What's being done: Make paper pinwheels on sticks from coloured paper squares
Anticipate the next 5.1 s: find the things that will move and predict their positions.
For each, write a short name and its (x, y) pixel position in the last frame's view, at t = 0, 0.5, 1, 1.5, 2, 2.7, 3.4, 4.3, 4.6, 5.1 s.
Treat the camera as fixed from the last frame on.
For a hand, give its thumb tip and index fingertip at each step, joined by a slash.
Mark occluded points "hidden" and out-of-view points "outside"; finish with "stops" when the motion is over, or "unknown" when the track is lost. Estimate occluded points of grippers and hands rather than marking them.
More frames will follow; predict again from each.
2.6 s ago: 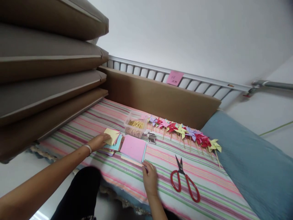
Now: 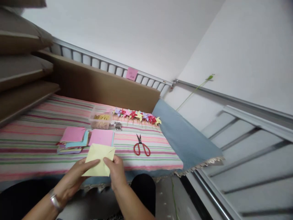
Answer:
yellow paper square: (100, 159) (78, 152) (61, 136) (99, 153) (102, 150) (86, 150) (87, 148) (90, 148) (92, 147) (92, 147)
red-handled scissors: (141, 145) (141, 145) (140, 147) (120, 152) (124, 153) (109, 199) (108, 193) (110, 191) (110, 191) (127, 177)
left hand: (101, 158)/(105, 156) (76, 151)/(78, 150) (62, 135)/(65, 135) (100, 153)/(102, 150) (102, 159)/(102, 156) (90, 153)/(89, 145) (90, 151)/(90, 143) (93, 152)/(93, 144) (95, 151)/(94, 143) (91, 149)/(90, 146)
right hand: (103, 158)/(101, 157) (139, 148)/(141, 144) (138, 147)/(139, 148) (110, 157)/(116, 145) (112, 155)/(120, 144) (92, 212)/(96, 201) (94, 198)/(95, 196) (95, 196)/(96, 192) (96, 195)/(97, 193) (116, 179)/(116, 165)

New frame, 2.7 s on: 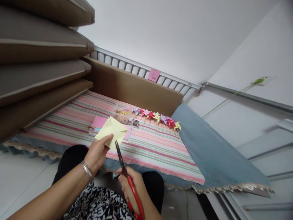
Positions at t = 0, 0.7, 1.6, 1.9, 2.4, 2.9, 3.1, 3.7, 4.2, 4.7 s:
yellow paper square: (112, 133) (113, 132) (115, 132) (116, 132) (116, 132) (121, 137) (118, 137) (110, 138) stops
red-handled scissors: (126, 175) (126, 167) (127, 167) (128, 167) (143, 164) (138, 137) (134, 138) (127, 165) (123, 169) (123, 167)
left hand: (115, 135)/(114, 130) (115, 134)/(115, 128) (117, 135)/(118, 129) (119, 134)/(118, 129) (116, 132)/(115, 131) (121, 139)/(123, 135) (120, 139)/(122, 135) (112, 139)/(112, 138) stops
right hand: (114, 178)/(115, 174) (116, 169)/(115, 170) (116, 169)/(116, 168) (117, 168)/(117, 168) (132, 163)/(133, 152) (128, 142)/(133, 135) (126, 144)/(130, 136) (117, 174)/(116, 172) (116, 178)/(115, 175) (114, 174)/(115, 173)

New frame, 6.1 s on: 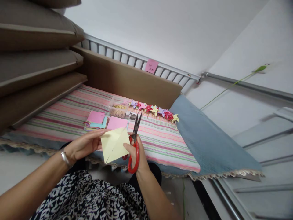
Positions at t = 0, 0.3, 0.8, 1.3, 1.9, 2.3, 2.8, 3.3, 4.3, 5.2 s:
yellow paper square: (115, 144) (114, 142) (104, 136) (106, 138) (105, 138) (104, 136) (111, 156) (113, 143) (105, 136) (106, 136)
red-handled scissors: (134, 142) (131, 144) (127, 173) (125, 174) (124, 175) (125, 176) (132, 146) (130, 144) (126, 171) (125, 170)
left hand: (108, 133)/(113, 131) (117, 142)/(118, 139) (106, 138)/(106, 135) (108, 139)/(110, 136) (107, 139)/(109, 136) (106, 137)/(106, 135) (114, 155)/(117, 153) (112, 142)/(117, 140) (107, 136)/(108, 134) (109, 137)/(110, 133)
right hand: (124, 144)/(128, 135) (121, 144)/(127, 136) (117, 177)/(116, 172) (114, 178)/(114, 174) (114, 179)/(114, 176) (118, 182)/(116, 175) (124, 152)/(125, 137) (120, 145)/(124, 135) (115, 173)/(115, 170) (116, 174)/(116, 171)

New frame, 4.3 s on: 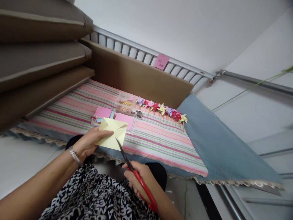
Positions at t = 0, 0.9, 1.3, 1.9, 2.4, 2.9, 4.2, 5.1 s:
red-handled scissors: (134, 171) (133, 170) (135, 171) (137, 172) (138, 175) (140, 181) (137, 164) (135, 174)
left hand: (115, 133)/(116, 131) (117, 134)/(118, 131) (119, 135)/(119, 132) (121, 134)/(122, 131) (121, 135)/(122, 132) (118, 132)/(117, 130) (115, 137)/(115, 135) (118, 138)/(119, 136)
right hand: (123, 172)/(122, 168) (124, 173)/(123, 170) (125, 173)/(125, 172) (126, 174)/(126, 172) (128, 177)/(128, 174) (140, 185)/(132, 178) (128, 165)/(127, 154) (125, 176)/(123, 173)

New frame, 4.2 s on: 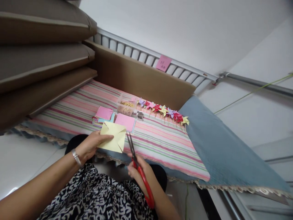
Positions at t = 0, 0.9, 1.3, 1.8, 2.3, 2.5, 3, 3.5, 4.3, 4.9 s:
yellow paper square: (113, 136) (115, 138) (115, 137) (108, 132) (113, 130) (118, 132) (122, 137) (121, 137) (109, 140) (115, 149)
red-handled scissors: (137, 165) (135, 175) (134, 175) (139, 171) (147, 137) stops
left hand: (115, 137)/(116, 135) (118, 139)/(119, 137) (118, 138)/(119, 136) (113, 132)/(113, 131) (116, 130)/(117, 128) (121, 132)/(122, 130) (117, 136)/(117, 135) (113, 136)/(113, 137) (111, 138)/(114, 131) (118, 143)/(122, 140)
right hand: (127, 166)/(127, 155) (124, 177)/(123, 174) (123, 178)/(123, 174) (137, 176)/(133, 168) (142, 137)/(142, 134) (131, 131)/(127, 133) (126, 134)/(125, 133) (127, 134)/(125, 134) (121, 152)/(110, 146) (128, 139)/(127, 141)

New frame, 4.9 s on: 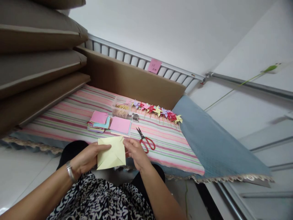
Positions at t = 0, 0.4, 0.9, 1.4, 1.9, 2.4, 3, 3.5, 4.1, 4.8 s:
yellow paper square: (111, 152) (122, 134) (110, 138) (112, 144) (115, 143) (116, 144) (115, 144) (117, 147) (120, 153) (121, 144)
left hand: (113, 146)/(118, 142) (107, 136)/(113, 137) (113, 139)/(113, 134) (114, 144)/(117, 141) (118, 145)/(119, 142) (118, 151)/(120, 145) (116, 150)/(119, 145) (116, 150)/(117, 147) (118, 155)/(122, 149) (119, 147)/(121, 143)
right hand: (123, 141)/(122, 143) (131, 133)/(131, 134) (121, 141)/(120, 140) (126, 155)/(115, 150) (119, 153)/(117, 154) (118, 150)/(117, 151) (119, 149)/(118, 150) (123, 145)/(128, 132) (120, 154)/(121, 133) (121, 144)/(127, 130)

